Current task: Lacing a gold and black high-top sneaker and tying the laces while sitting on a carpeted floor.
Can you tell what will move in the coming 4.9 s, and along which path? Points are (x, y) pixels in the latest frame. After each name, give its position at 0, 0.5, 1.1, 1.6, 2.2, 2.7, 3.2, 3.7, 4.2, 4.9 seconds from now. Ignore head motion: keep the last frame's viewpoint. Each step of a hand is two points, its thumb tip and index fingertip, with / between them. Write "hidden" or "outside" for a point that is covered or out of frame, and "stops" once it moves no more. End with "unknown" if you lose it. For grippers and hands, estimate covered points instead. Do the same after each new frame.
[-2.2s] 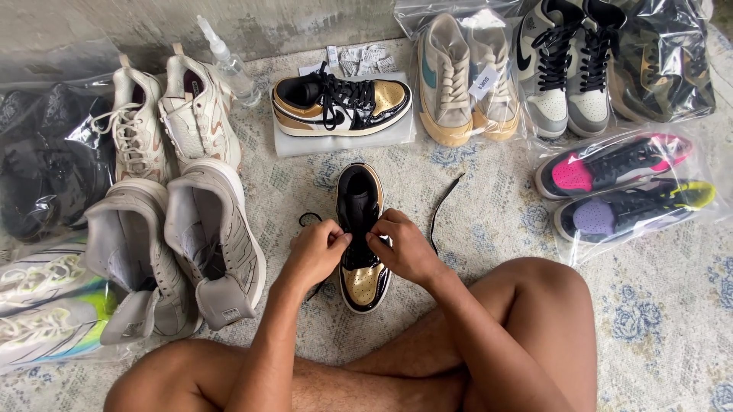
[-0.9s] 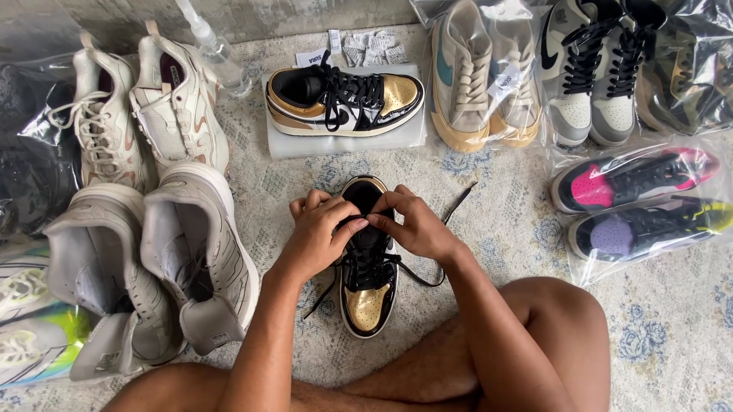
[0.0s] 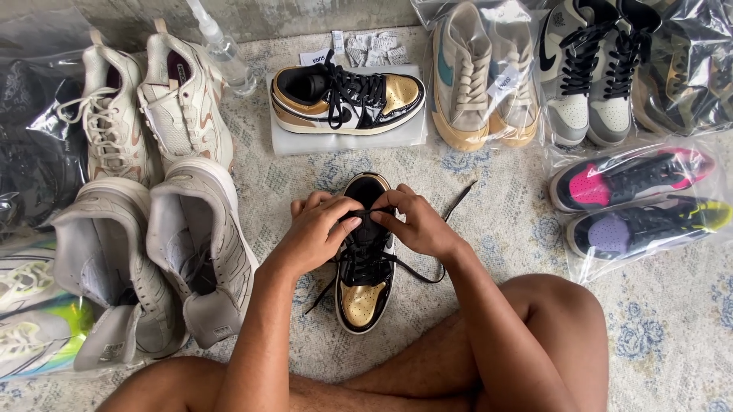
gold, black and white sneaker: (364, 253) (367, 256) (367, 260) (368, 259) (367, 260) (368, 260) (367, 263) (366, 261) (372, 249) (387, 215)
left hand: (356, 217)/(360, 212) (357, 215)/(364, 218) (359, 224)/(351, 229) (359, 233)/(347, 234) (351, 247)/(350, 239) (359, 233)/(343, 237) (359, 234)/(353, 231) (393, 253)/(307, 209) (379, 271)/(328, 202) (366, 268)/(348, 255)
right hand: (373, 217)/(372, 211) (374, 221)/(373, 220) (373, 220)/(372, 219) (376, 220)/(375, 219) (381, 235)/(369, 226) (375, 232)/(374, 227) (373, 231)/(370, 227) (390, 203)/(388, 202) (386, 248)/(383, 208) (373, 270)/(388, 213)

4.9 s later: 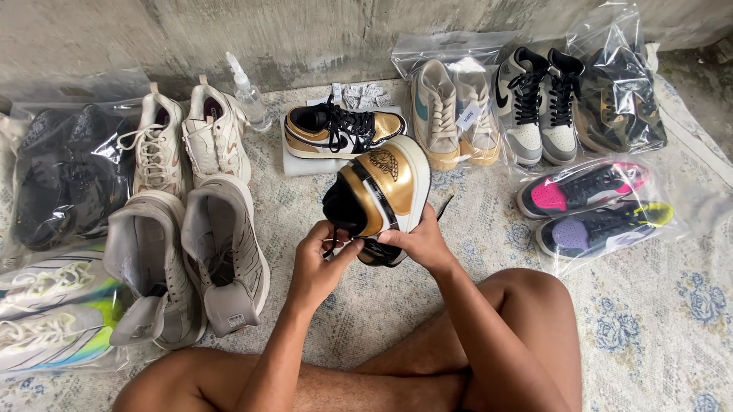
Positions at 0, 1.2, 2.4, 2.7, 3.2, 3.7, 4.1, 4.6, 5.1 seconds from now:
gold, black and white sneaker: (376, 200) (366, 220) (370, 212) (360, 224) (354, 235) (361, 235) (354, 223) (371, 226) (334, 217)
left hand: (360, 244)/(346, 236) (358, 253)/(312, 193) (359, 319)/(333, 263) (308, 224)/(307, 209) (341, 247)/(330, 262) (355, 263)/(350, 259) (326, 218)/(336, 200) (355, 226)/(316, 202) (340, 215)/(305, 187)
right hand: (366, 242)/(376, 198) (355, 206)/(372, 206) (391, 264)/(399, 198) (391, 265)/(393, 196) (386, 262)/(375, 213) (389, 280)/(371, 215) (365, 270)/(387, 208) (348, 272)/(413, 215) (328, 290)/(360, 218)

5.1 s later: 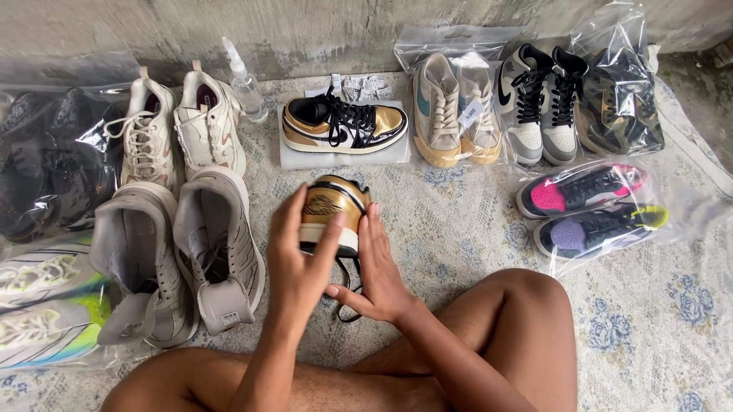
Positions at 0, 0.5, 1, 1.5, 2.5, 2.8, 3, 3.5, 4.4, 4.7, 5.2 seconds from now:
gold, black and white sneaker: (336, 217) (299, 210) (330, 236) (353, 246) (359, 239) (362, 237) (365, 231) (348, 216) (307, 199) (366, 212) (374, 216)
left hand: (343, 217)/(306, 186) (305, 211)/(240, 202) (318, 224)/(289, 192) (356, 246)/(320, 199) (360, 239)/(336, 202) (356, 229)/(316, 198) (379, 243)/(328, 193) (367, 250)/(296, 189) (334, 233)/(252, 172) (378, 267)/(319, 180) (377, 276)/(342, 184)
right hand: (327, 292)/(361, 219) (328, 291)/(344, 226) (344, 271)/(344, 248) (372, 263)/(379, 256) (363, 241)/(371, 244) (369, 243)/(378, 248) (356, 250)/(388, 212) (340, 270)/(402, 208) (359, 257)/(364, 217) (374, 256)/(391, 189) (371, 260)/(404, 188)

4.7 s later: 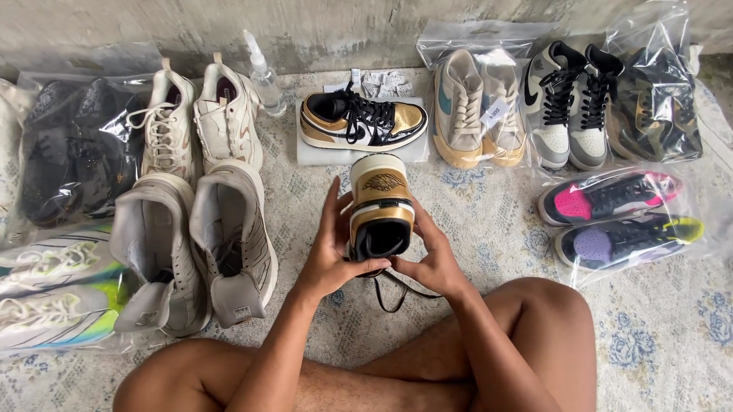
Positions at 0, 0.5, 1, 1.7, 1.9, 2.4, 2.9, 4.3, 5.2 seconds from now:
gold, black and white sneaker: (381, 213) (389, 217) (408, 204) (394, 204) (394, 205) (393, 207) (396, 212) (397, 217) (387, 253)
left hand: (391, 271)/(334, 180) (390, 279)/(358, 184) (334, 221)/(367, 244) (369, 260)/(367, 244) (386, 256)/(392, 235) (395, 257)/(382, 253) (383, 263)/(379, 250) (383, 269)/(373, 260) (354, 249)/(352, 238)
right hand: (387, 259)/(407, 191) (384, 262)/(421, 190) (396, 253)/(433, 175) (390, 250)/(418, 182) (390, 256)/(416, 185) (390, 281)/(391, 254) (399, 261)/(404, 252) (413, 258)/(417, 251) (432, 235)/(398, 249)

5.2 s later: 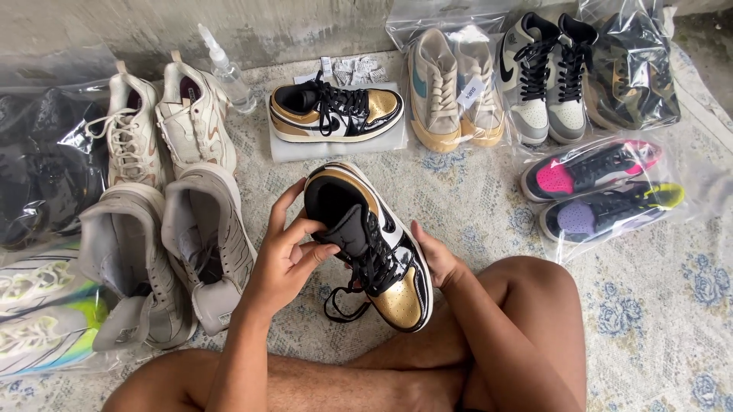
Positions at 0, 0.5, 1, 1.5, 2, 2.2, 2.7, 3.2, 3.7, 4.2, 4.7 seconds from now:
gold, black and white sneaker: (369, 246) (367, 252) (368, 263) (371, 255) (368, 259) (367, 257) (364, 254) (363, 251) (359, 238) (348, 226) (344, 197)
left hand: (331, 246)/(328, 235) (339, 247)/(332, 215) (332, 235)/(332, 235) (328, 246)/(336, 234) (329, 235)/(337, 231) (323, 229)/(335, 235) (322, 218)/(331, 230) (340, 237)/(325, 234) (339, 223)/(324, 242) (321, 213)/(316, 226) (317, 224)/(317, 216)
right hand: (415, 224)/(383, 240) (404, 219)/(375, 239) (389, 222)/(369, 242) (396, 214)/(373, 235) (392, 215)/(368, 237) (387, 215)/(364, 237) (379, 210)/(361, 232) (379, 210)/(360, 232) (399, 215)/(387, 227) (385, 224)/(374, 211) (366, 246)/(377, 190)

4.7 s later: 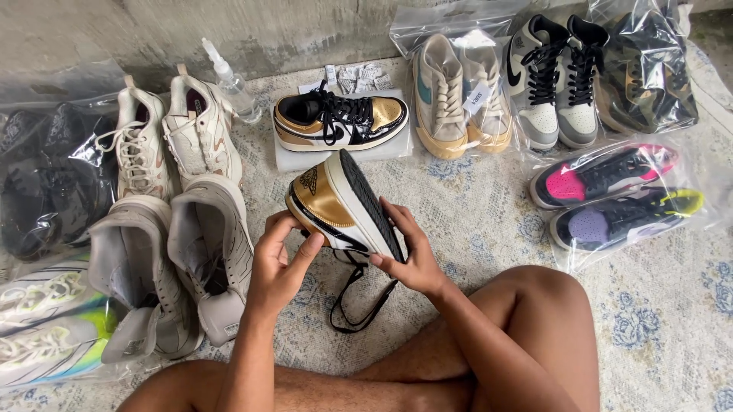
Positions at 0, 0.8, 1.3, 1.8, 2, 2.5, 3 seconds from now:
gold, black and white sneaker: (347, 208) (337, 226) (341, 215) (331, 222) (327, 224) (330, 215) (338, 202)
left hand: (319, 237)/(319, 229) (355, 238)/(309, 189) (350, 242)/(284, 188) (316, 226)/(271, 194) (309, 222)/(265, 194) (292, 214)/(261, 197) (306, 236)/(286, 216)
right hand: (370, 258)/(381, 200) (346, 264)/(375, 216) (369, 252)/(387, 196) (368, 255)/(372, 205) (368, 258)/(368, 206) (374, 246)/(370, 206) (378, 236)/(434, 183)

